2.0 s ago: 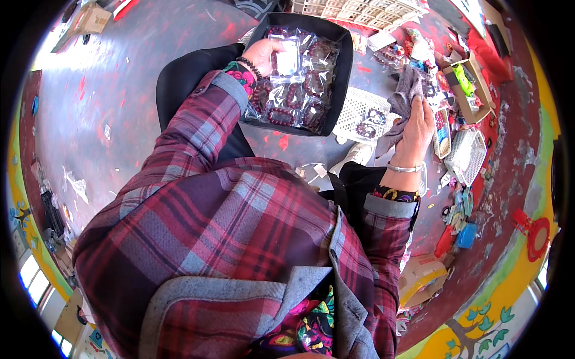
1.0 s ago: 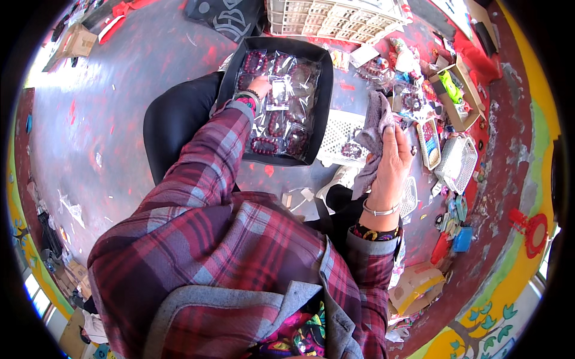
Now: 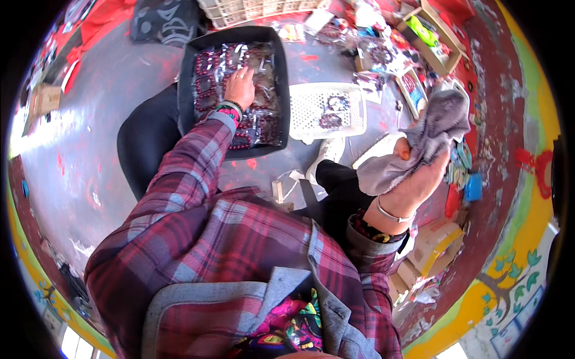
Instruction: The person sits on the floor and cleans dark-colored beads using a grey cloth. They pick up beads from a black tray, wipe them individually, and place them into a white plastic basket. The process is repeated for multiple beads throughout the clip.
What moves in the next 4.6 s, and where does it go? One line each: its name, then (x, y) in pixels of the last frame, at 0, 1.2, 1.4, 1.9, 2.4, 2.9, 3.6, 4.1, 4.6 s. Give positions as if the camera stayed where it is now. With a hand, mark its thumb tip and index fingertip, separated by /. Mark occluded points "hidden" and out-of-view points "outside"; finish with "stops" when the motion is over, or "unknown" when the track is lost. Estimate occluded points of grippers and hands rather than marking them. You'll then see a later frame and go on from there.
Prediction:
grey cloth: (427, 139) (442, 176) (435, 161) (264, 101) (301, 73) (337, 75) (260, 99) (371, 84) (377, 97)
dark bead bracelet in small clear bag: (337, 102) (338, 102) (340, 99) (320, 103) (288, 112) (293, 107) (292, 73) (298, 103) (196, 76)
left hand: (251, 82)/(253, 70) (333, 101)/(339, 98) (328, 97)/(341, 91) (270, 108)/(298, 91) (265, 88)/(297, 83) (279, 98)/(310, 95) (250, 69)/(287, 70) (281, 97)/(301, 88) (190, 77)/(193, 72)
right hand: (447, 143)/(435, 120) (455, 179)/(449, 155) (452, 167)/(443, 147) (269, 132)/(278, 95) (319, 73)/(326, 55) (358, 72)/(348, 67) (275, 112)/(272, 84) (393, 87)/(385, 81) (403, 89)/(390, 82)

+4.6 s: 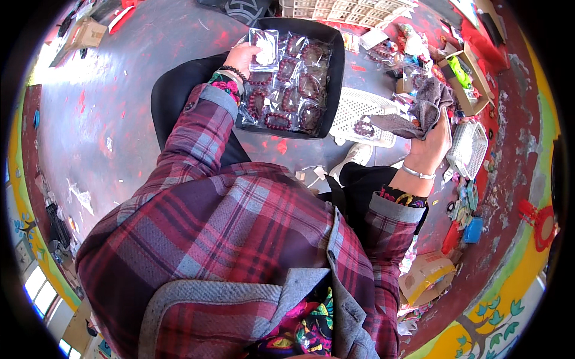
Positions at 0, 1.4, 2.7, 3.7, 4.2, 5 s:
grey cloth: (422, 109) (439, 131) (452, 202) (372, 136) (363, 123) (416, 111)
dark bead bracelet in small clear bag: (263, 49) (265, 93) hidden hidden hidden hidden
dark red bead bracelet in large clear bag: (364, 128) (364, 128) (362, 131) (379, 93) (348, 83) (334, 71)
left hand: (260, 48)/(263, 44) (267, 109)/(267, 108) (355, 132)/(355, 123) (368, 103)/(373, 71) (327, 58)/(349, 66) (302, 28)/(352, 45)
right hand: (443, 108)/(434, 100) (458, 136)/(451, 124) (475, 211)/(474, 195) (386, 117)/(386, 112) (373, 102)/(375, 107) (443, 120)/(435, 105)

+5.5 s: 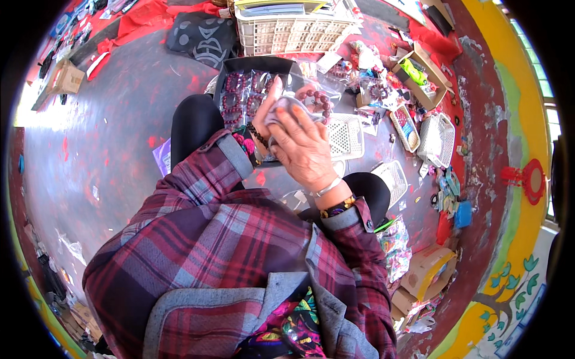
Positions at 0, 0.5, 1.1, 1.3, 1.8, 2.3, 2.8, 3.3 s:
grey cloth: (283, 110) (311, 132) (337, 123) (349, 120) (371, 124) (361, 118) (309, 102) (350, 132)
dark red bead bracelet in large clear bag: (311, 105) (296, 121) (309, 127) (305, 122) (300, 118) (302, 115) (298, 131) (274, 90)
left hand: (276, 80)/(317, 92) (296, 99)/(320, 105) (300, 104)/(324, 110) (296, 99)/(319, 111) (298, 107)/(306, 105) (293, 89)/(321, 94) (298, 94)/(323, 103) (267, 66)/(280, 65)
right hand: (277, 148)/(274, 127) (318, 106)/(326, 86) (355, 102)/(358, 93) (371, 105)/(367, 98) (394, 120)/(389, 114) (376, 122)/(385, 102) (306, 110)/(312, 91) (365, 108)/(364, 109)

